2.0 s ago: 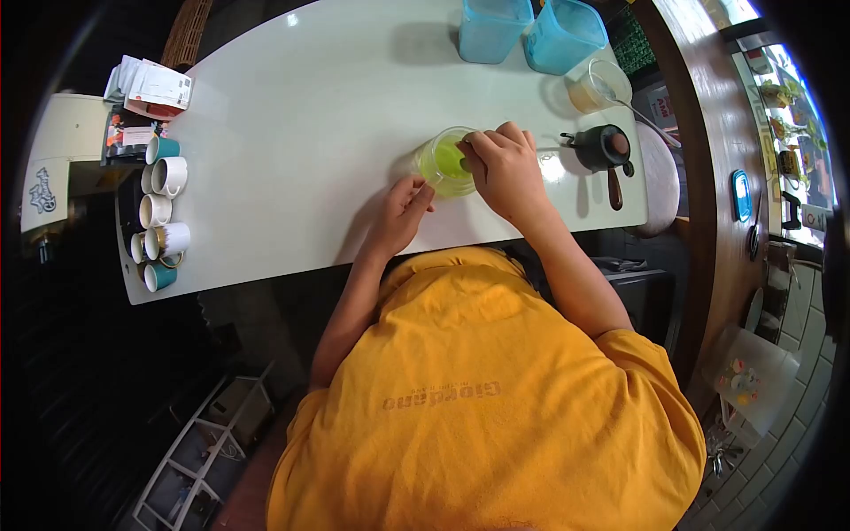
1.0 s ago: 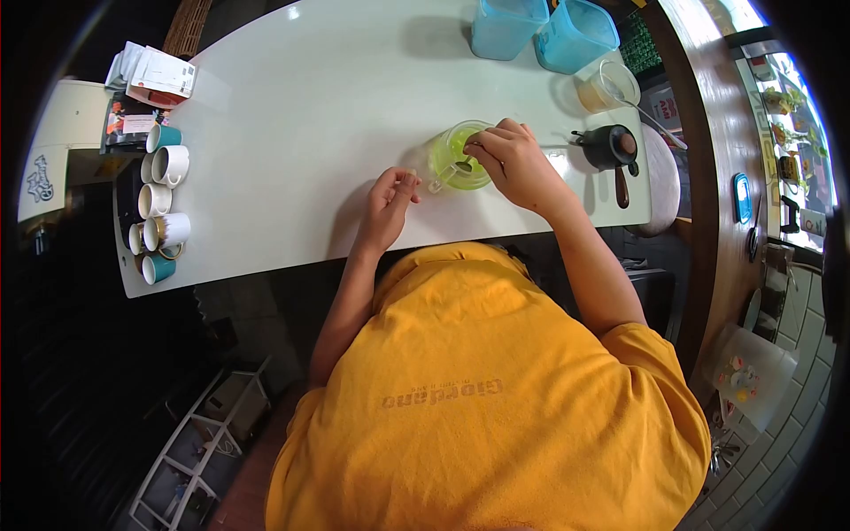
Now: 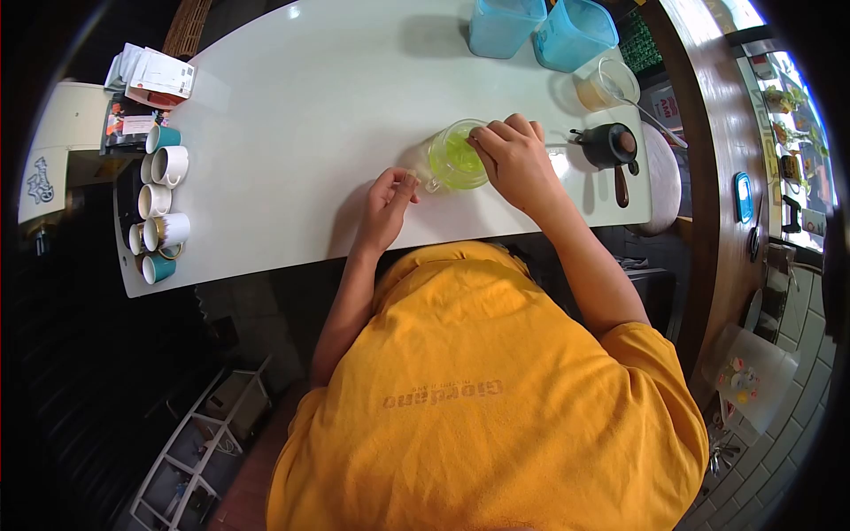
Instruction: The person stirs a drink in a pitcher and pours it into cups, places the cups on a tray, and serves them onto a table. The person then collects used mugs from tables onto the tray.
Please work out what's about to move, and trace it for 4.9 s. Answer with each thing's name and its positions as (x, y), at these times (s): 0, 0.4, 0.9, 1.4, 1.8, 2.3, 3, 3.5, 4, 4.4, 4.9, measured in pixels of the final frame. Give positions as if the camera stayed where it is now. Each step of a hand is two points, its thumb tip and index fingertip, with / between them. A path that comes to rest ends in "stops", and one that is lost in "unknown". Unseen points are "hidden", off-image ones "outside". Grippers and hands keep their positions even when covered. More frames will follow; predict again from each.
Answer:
glass pitcher: (458, 155) (458, 155) (458, 155) (458, 155) (458, 155) (458, 155) (466, 155) (470, 153) (479, 149) stops
long metal spoon: (470, 141) (461, 135) (460, 134) (462, 133) (458, 141) (505, 160) (553, 167) (562, 158) (558, 159) stops
left hand: (410, 176)/(418, 183) (411, 178)/(417, 184) (407, 178)/(413, 183) (408, 179)/(412, 182) (407, 178)/(415, 185) (416, 179)/(419, 182) (438, 189)/(435, 188) (451, 198)/(447, 197) (482, 201)/(473, 199) (467, 209)/(460, 209) (400, 229)/(401, 231)
right hand: (477, 144)/(476, 139) (470, 142)/(471, 137) (466, 140)/(469, 140) (467, 141)/(470, 139) (468, 148)/(465, 144) (516, 190)/(514, 176) (582, 197)/(577, 187) (582, 180)/(578, 177) (570, 183)/(575, 181) (552, 193)/(560, 184) (503, 195)/(523, 190)

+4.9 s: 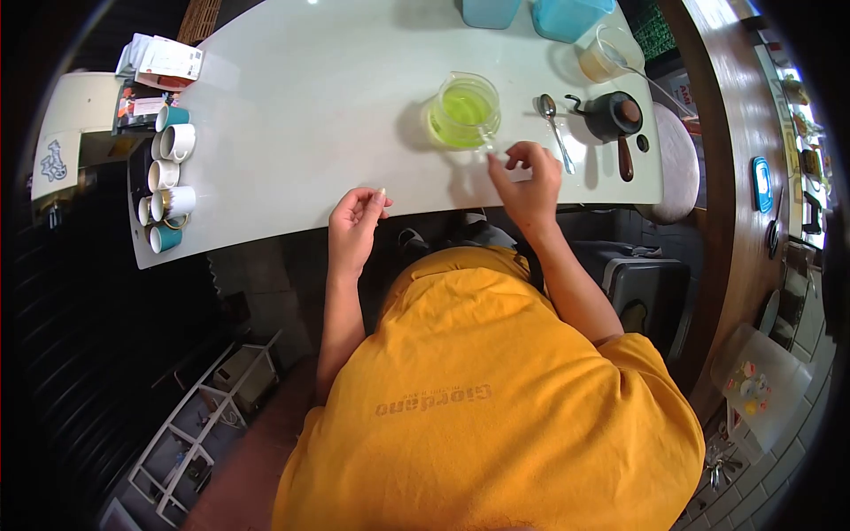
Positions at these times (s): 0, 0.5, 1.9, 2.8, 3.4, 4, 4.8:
glass pitcher: (464, 113) (469, 110) (410, 95) (255, 140) (254, 115) (252, 122) (260, 102)
teal cup with white interior: (165, 238) (165, 238) (165, 238) (165, 238) (165, 238) (163, 238) (141, 273)
left hand: (380, 193)/(383, 196) (335, 206)/(341, 210) (294, 213)/(303, 215) (190, 211)/(197, 214) (180, 227)/(189, 227) (174, 232)/(168, 246) (151, 261)/(142, 267)
right hand: (490, 161)/(510, 155) (485, 149)/(511, 128) (426, 67)/(422, 53) (237, 123)/(251, 101) (228, 98)/(242, 85) (222, 99)/(236, 88) (226, 78)/(244, 65)

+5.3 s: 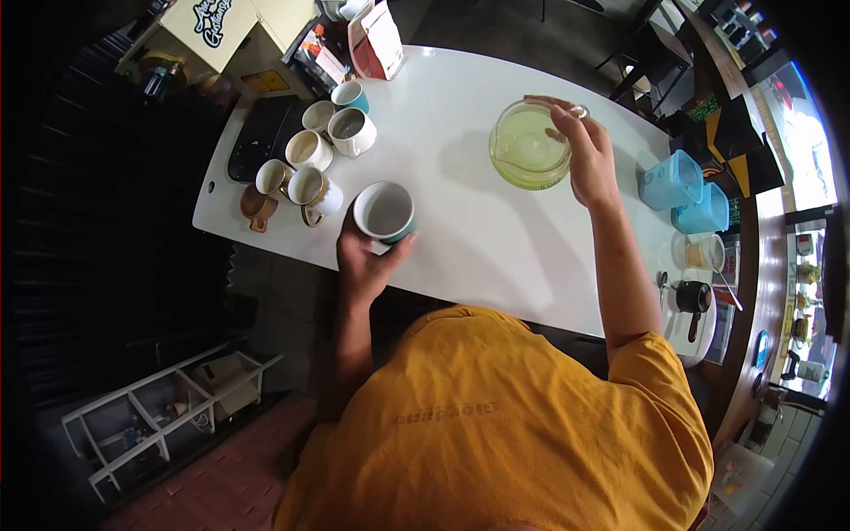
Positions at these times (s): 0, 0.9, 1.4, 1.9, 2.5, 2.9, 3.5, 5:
glass pitcher: (531, 145) (463, 129) (436, 132) (422, 147) (423, 149) (445, 136) (467, 126) (493, 133)
teal cup with white interior: (385, 214) (425, 202) (416, 202) (419, 217) (427, 218) (436, 211) (450, 205) (459, 207)
left hand: (409, 235)/(384, 198) (448, 228)/(425, 183) (442, 229)/(417, 182) (444, 249)/(420, 191) (450, 254)/(428, 192) (457, 245)/(435, 186) (469, 237)/(444, 179) (479, 240)/(454, 178)
right hand: (559, 109)/(537, 100) (464, 95)/(455, 79) (429, 100)/(422, 82) (413, 118)/(414, 95) (412, 118)/(423, 95) (441, 106)/(426, 76) (461, 97)/(449, 63) (489, 107)/(483, 78)

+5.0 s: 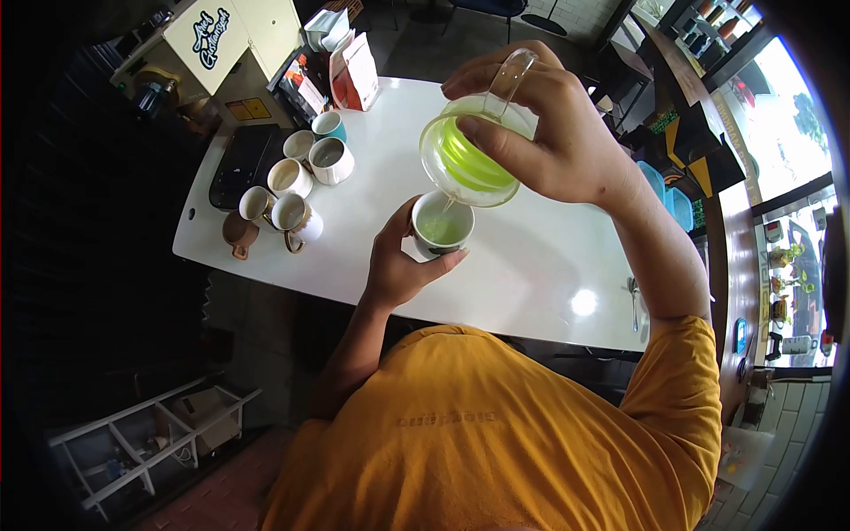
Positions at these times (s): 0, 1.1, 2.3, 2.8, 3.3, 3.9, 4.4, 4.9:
glass pitcher: (475, 151) (493, 160) (502, 161) stops
teal cup with white interior: (441, 224) (454, 229) hidden (461, 228) stops
right hand: (473, 130)/(466, 106) (495, 137)/(484, 110) (505, 144)/(496, 119) (504, 142)/(493, 115) (503, 141)/(492, 113) unknown

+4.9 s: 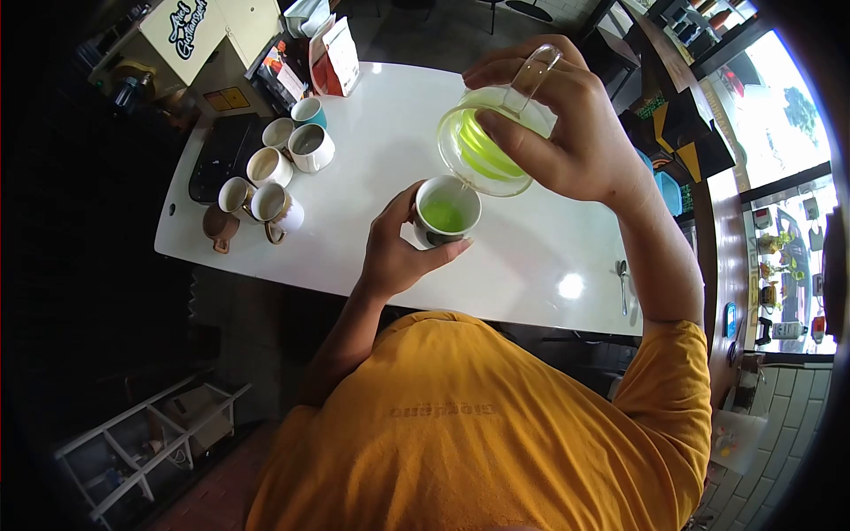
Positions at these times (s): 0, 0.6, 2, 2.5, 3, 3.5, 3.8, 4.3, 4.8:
glass pitcher: (491, 142) (493, 142) (506, 145) (512, 148) (546, 191) (564, 228) (565, 228) (563, 222) (566, 230)
teal cup with white interior: (448, 210) (449, 210) (463, 213) (466, 216) (437, 198) (434, 174) (437, 169) (434, 163) (434, 163)
right hand: (491, 122)/(482, 94) (494, 122)/(485, 95) (508, 125)/(498, 97) (521, 124)/(509, 95) (576, 162)/(561, 156) (592, 208)/(579, 201) (596, 209)/(580, 201) (595, 204)/(579, 196) (595, 214)/(582, 205)

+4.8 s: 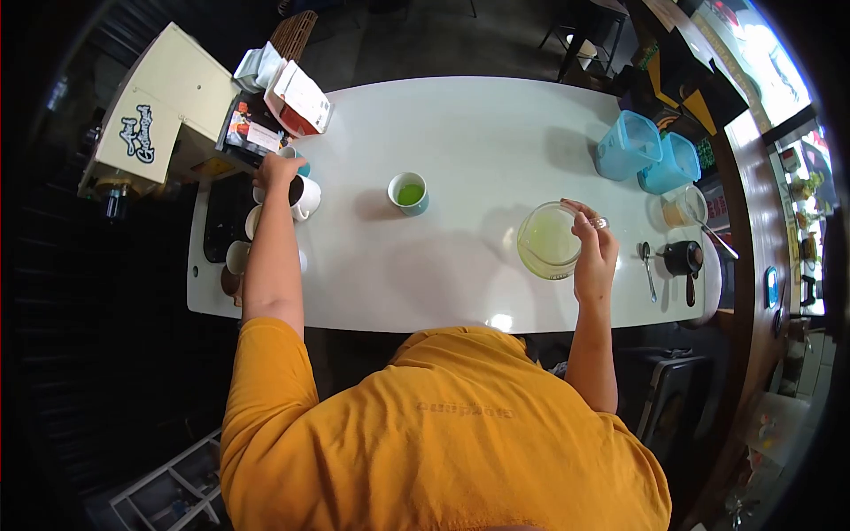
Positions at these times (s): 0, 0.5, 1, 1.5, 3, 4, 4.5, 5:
glass pitcher: (551, 240) (545, 223) (519, 163) (456, 154) (414, 184) (423, 194) (421, 196) (413, 206)
teal cup with white interior: (295, 162) (274, 137) (388, 226) (416, 225) (421, 227) (431, 232) stops
left hand: (304, 161)/(281, 162) (276, 136)/(247, 125) (409, 253)/(374, 196) (435, 255)/(406, 197) (443, 258)/(416, 204) unknown
right hand: (581, 216)/(567, 205) (575, 196)/(560, 190) (546, 125)/(530, 115) (458, 121)/(449, 97) (407, 169)/(393, 136) (416, 181)/(402, 147) (414, 186)/(402, 147) (408, 203)/(401, 162)

